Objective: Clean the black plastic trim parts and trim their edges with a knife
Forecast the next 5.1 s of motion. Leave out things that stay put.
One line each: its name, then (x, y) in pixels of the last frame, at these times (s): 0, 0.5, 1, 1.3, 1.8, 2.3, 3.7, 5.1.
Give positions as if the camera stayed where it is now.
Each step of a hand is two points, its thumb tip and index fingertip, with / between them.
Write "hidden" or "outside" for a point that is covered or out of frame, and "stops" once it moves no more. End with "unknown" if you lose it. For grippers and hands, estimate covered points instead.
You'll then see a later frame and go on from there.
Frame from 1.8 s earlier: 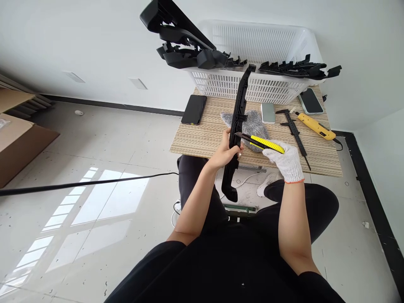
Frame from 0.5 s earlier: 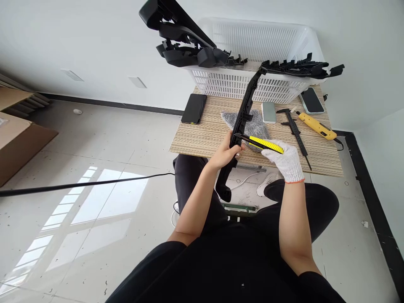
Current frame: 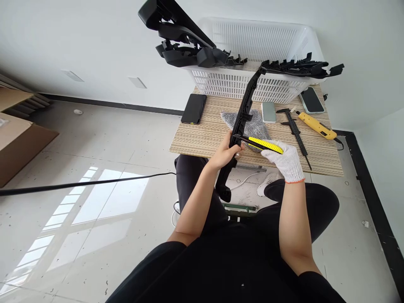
long black plastic trim part: (237, 133) (237, 133) (237, 133) (237, 133) (237, 133) (237, 134) (232, 134) (231, 151)
left hand: (242, 149)/(239, 138) (242, 149)/(239, 137) (241, 149)/(238, 138) (242, 148)/(239, 138) (242, 149)/(239, 138) (242, 148)/(239, 138) (235, 129)/(241, 141) (231, 132)/(240, 133)

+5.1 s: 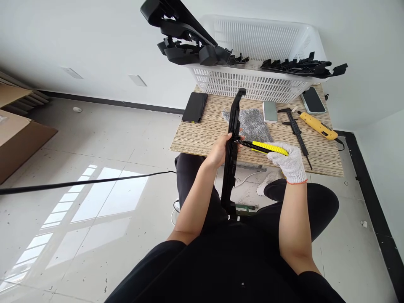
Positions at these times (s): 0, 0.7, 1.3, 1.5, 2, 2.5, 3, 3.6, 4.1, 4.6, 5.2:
yellow and black utility knife: (264, 146) (270, 138) (263, 142) (266, 140) (265, 141) (265, 141) (262, 143) (264, 139) (264, 139) (266, 137) (261, 141)
left hand: (233, 131)/(241, 132) (245, 143)/(239, 129) (245, 151)/(236, 129) (245, 151)/(237, 129) (245, 150)/(237, 129) (245, 150)/(236, 130) (245, 150)/(236, 129) (247, 148)/(237, 130) stops

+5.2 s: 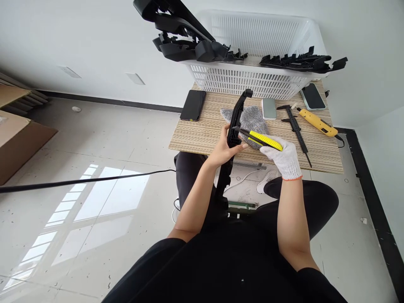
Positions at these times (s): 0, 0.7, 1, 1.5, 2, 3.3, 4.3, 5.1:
long black plastic trim part: (230, 146) (231, 148) (230, 157) stops
yellow and black utility knife: (259, 138) (276, 125) (271, 135) (262, 138) (262, 138) (261, 138) (262, 136) (258, 139)
left hand: (247, 144)/(236, 126) (239, 120)/(248, 125) (245, 136)/(236, 115) (243, 146)/(236, 124) (241, 140)/(235, 126) (242, 136)/(244, 133) (241, 143)/(234, 128) (240, 144)/(233, 125)
right hand: (260, 146)/(262, 136) (274, 136)/(277, 139) (267, 142)/(269, 138) (259, 146)/(261, 137) (260, 146)/(263, 137) (261, 144)/(264, 136) (259, 145)/(262, 137) (259, 147)/(261, 137)

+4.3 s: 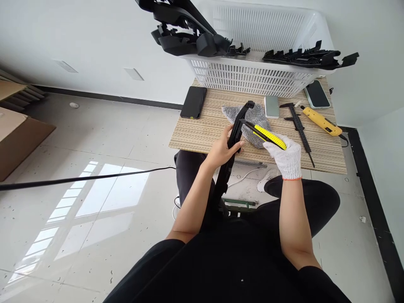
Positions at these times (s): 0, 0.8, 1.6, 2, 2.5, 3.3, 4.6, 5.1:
left hand: (244, 142)/(236, 126) (243, 143)/(236, 123) (243, 142)/(236, 126) (243, 142)/(239, 131) (244, 143)/(239, 133) (243, 142)/(240, 133) (243, 142)/(240, 134) (235, 133)/(240, 132)

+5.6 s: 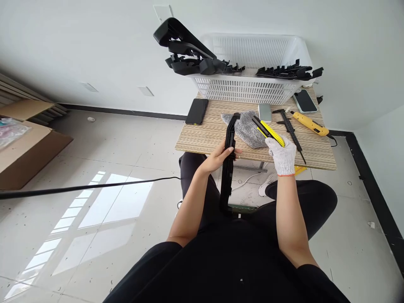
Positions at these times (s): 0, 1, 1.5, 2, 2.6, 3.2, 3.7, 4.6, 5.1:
long black plastic trim part: (228, 162) (224, 151) (226, 158) (226, 153) (229, 155) (228, 154) stops
yellow and black utility knife: (268, 131) (286, 142) stops
gray and white buffing block: (265, 113) (265, 113) (266, 99) (250, 113) (243, 124) (248, 120) (243, 119) stops
left hand: (233, 147)/(237, 141) (234, 116)/(231, 120) (237, 123)/(234, 126) (234, 124)/(236, 124) (245, 137)/(241, 120) (242, 136)/(242, 122) (241, 133)/(242, 129) stops
right hand: (266, 138)/(267, 137) (257, 127)/(260, 118) (262, 108)/(268, 102) (247, 118)/(251, 117) (250, 115)/(252, 110) (258, 112)/(258, 112) (253, 113)/(257, 113) (251, 116)/(255, 115) (249, 116)/(253, 121)

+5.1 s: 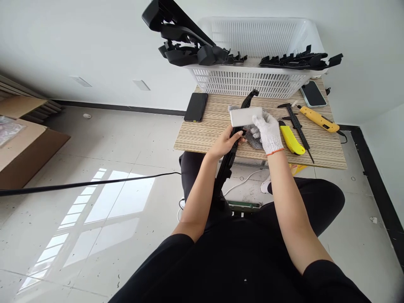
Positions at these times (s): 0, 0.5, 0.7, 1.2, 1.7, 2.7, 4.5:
gray and white buffing block: (246, 116) (249, 117) (250, 116) (249, 115) (246, 115) (257, 108) (245, 119)
left hand: (244, 131)/(245, 123) (244, 131)/(245, 124) (243, 131)/(245, 122) (243, 131)/(245, 123) (243, 131)/(245, 124) (244, 131)/(243, 126) (241, 126)/(236, 128)
right hand: (253, 112)/(257, 117) (256, 112)/(260, 112) (256, 114)/(261, 108) (257, 112)/(260, 108) (257, 112)/(260, 107) (258, 118)/(258, 115) (256, 113)/(259, 111)

